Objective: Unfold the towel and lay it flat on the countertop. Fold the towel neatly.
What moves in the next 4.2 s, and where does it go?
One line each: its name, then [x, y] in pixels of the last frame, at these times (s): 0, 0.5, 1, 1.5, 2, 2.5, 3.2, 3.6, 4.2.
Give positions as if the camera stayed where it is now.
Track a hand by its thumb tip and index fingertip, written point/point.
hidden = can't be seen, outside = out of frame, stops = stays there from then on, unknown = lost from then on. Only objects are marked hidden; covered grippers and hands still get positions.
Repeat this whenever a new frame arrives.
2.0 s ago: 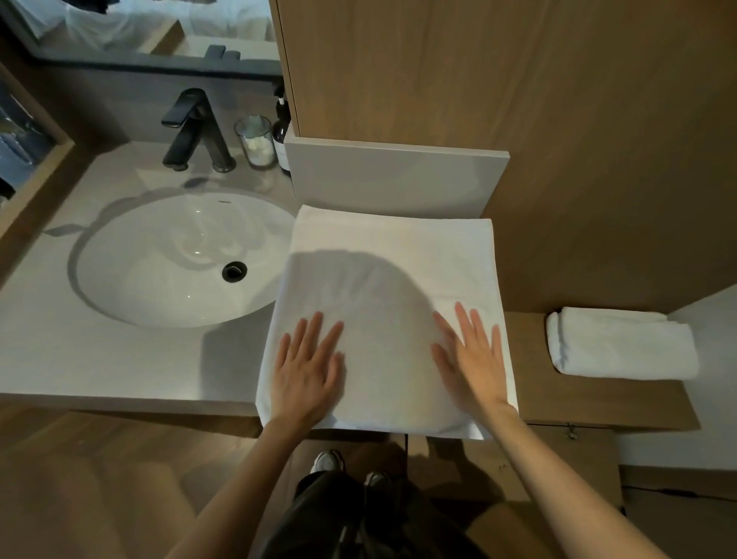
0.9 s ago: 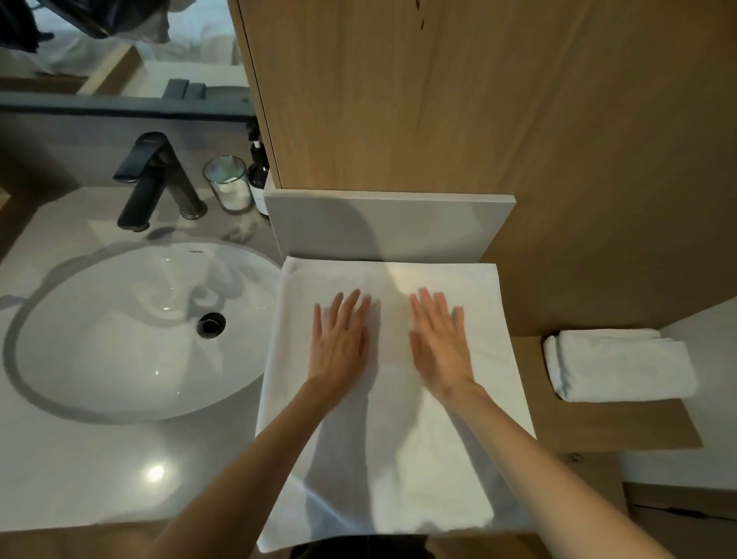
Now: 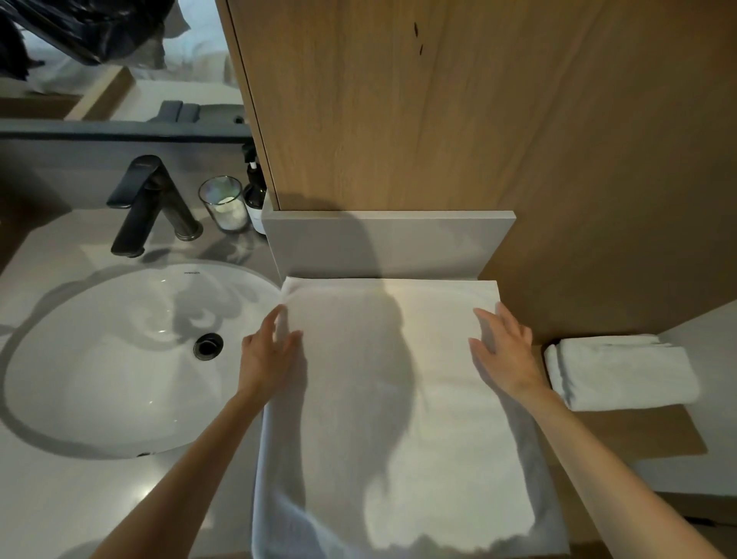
white hand towel: [398, 413] [403, 423] [416, 460] [423, 417] [408, 361] [401, 391] [398, 389] [394, 375] [394, 376]
left hand: [295, 331]/[279, 308] [290, 333]/[270, 354] [290, 367]/[271, 326] [261, 298]/[241, 274] [240, 379]/[239, 372] [268, 479]/[265, 468] [269, 390]/[260, 399] [268, 387]/[261, 394] [265, 378]/[254, 381]
right hand: [474, 339]/[476, 312] [502, 345]/[496, 324] [529, 367]/[528, 330] [569, 300]/[574, 279] [540, 362]/[545, 336] [544, 445]/[520, 422] [522, 378]/[522, 382] [509, 375]/[517, 379] [511, 379]/[520, 348]

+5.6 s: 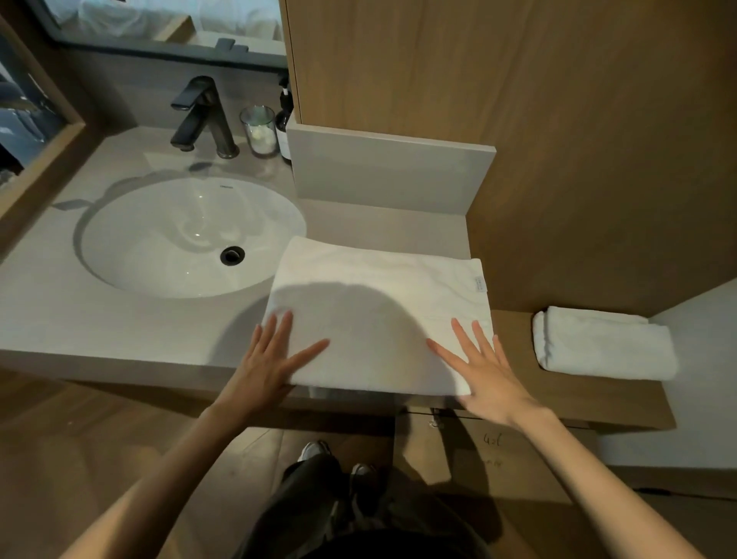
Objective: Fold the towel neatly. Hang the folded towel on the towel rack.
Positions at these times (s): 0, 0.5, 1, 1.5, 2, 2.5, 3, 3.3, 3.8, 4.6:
white hand towel: [378, 319] [383, 298] [383, 281] [382, 282] [383, 281] [383, 281] [381, 284] [392, 309] [433, 337] [637, 363]
left hand: [297, 384]/[322, 336] [286, 318]/[290, 318] [287, 248]/[279, 252] [294, 242]/[284, 256] [365, 258]/[360, 235] [348, 269]/[346, 244] [332, 274]/[324, 244] [340, 303]/[330, 270] [376, 333]/[364, 308] [706, 197]/[668, 141]
right hand: [452, 391]/[430, 338] [472, 330]/[467, 328] [482, 267]/[486, 270] [476, 271]/[487, 279] [398, 272]/[400, 251] [421, 280]/[432, 254] [447, 282]/[458, 257] [466, 314]/[479, 290] [535, 322]/[538, 300] unknown

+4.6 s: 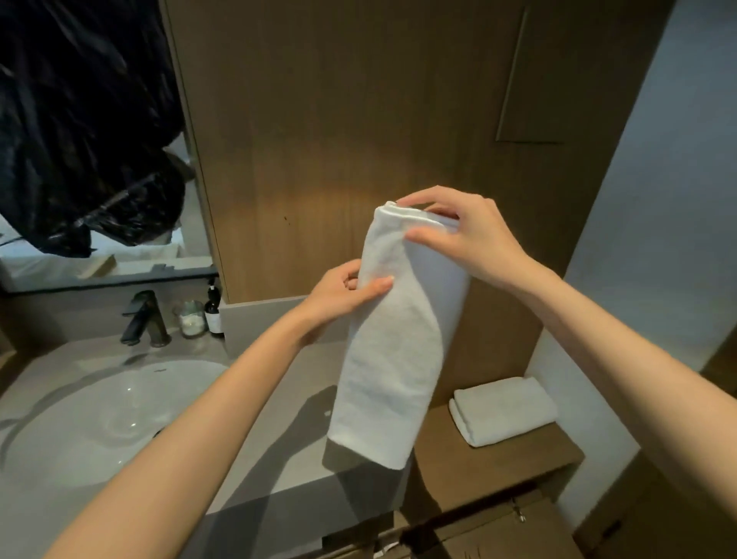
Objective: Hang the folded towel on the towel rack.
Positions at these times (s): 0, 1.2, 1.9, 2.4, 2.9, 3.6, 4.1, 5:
white hand towel: [398, 334] outside outside outside outside outside outside outside
left hand: [394, 282]/[389, 270] outside outside outside outside outside outside outside
right hand: [400, 226]/[398, 203] outside outside outside outside outside outside outside

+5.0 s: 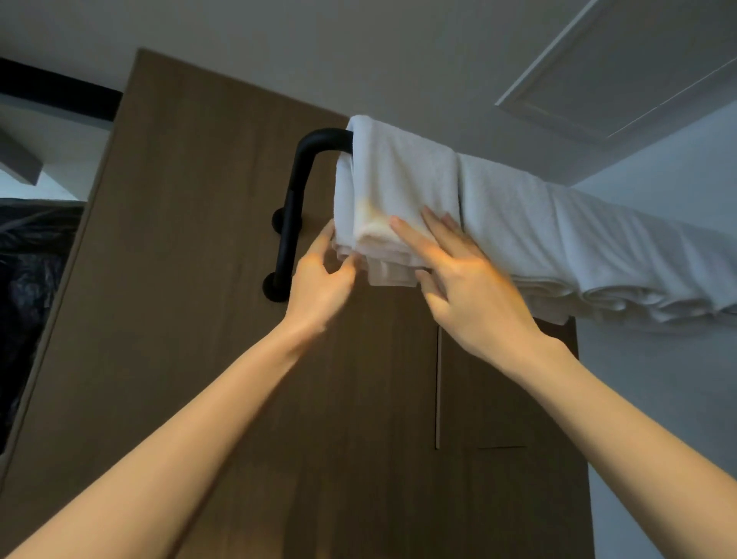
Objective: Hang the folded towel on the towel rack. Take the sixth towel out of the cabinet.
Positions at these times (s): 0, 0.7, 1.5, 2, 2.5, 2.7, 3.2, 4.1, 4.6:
white hand towel: [401, 194] [454, 191] hidden hidden hidden hidden hidden hidden hidden
left hand: [358, 253]/[335, 214] [385, 451]/[368, 355] unknown
right hand: [421, 270]/[399, 209] [489, 491]/[461, 391] unknown

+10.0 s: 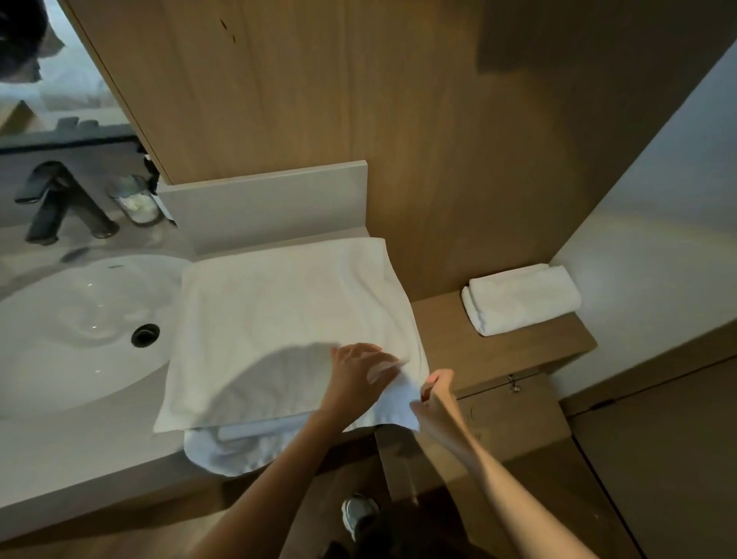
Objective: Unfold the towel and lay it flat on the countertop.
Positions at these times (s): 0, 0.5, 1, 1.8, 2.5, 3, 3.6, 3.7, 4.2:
white hand towel: [294, 343] [275, 347] [241, 342] [198, 316] [206, 313] [301, 325] [403, 486] [374, 491] [296, 399]
left hand: [398, 362]/[394, 371] [355, 305]/[355, 300] [259, 184]/[273, 176] [137, 85]/[195, 159] outside/[70, 42] outside [31, 425]/[55, 389] [45, 432]/[61, 401] [98, 342]/[108, 333]
right hand: [419, 407]/[427, 388] [406, 333]/[388, 335] [279, 184]/[285, 186] [187, 99]/[228, 139] [345, 260]/[390, 270] [560, 193]/[574, 217] [600, 287]/[583, 283] [555, 299]/[547, 300] [421, 262]/[418, 262]

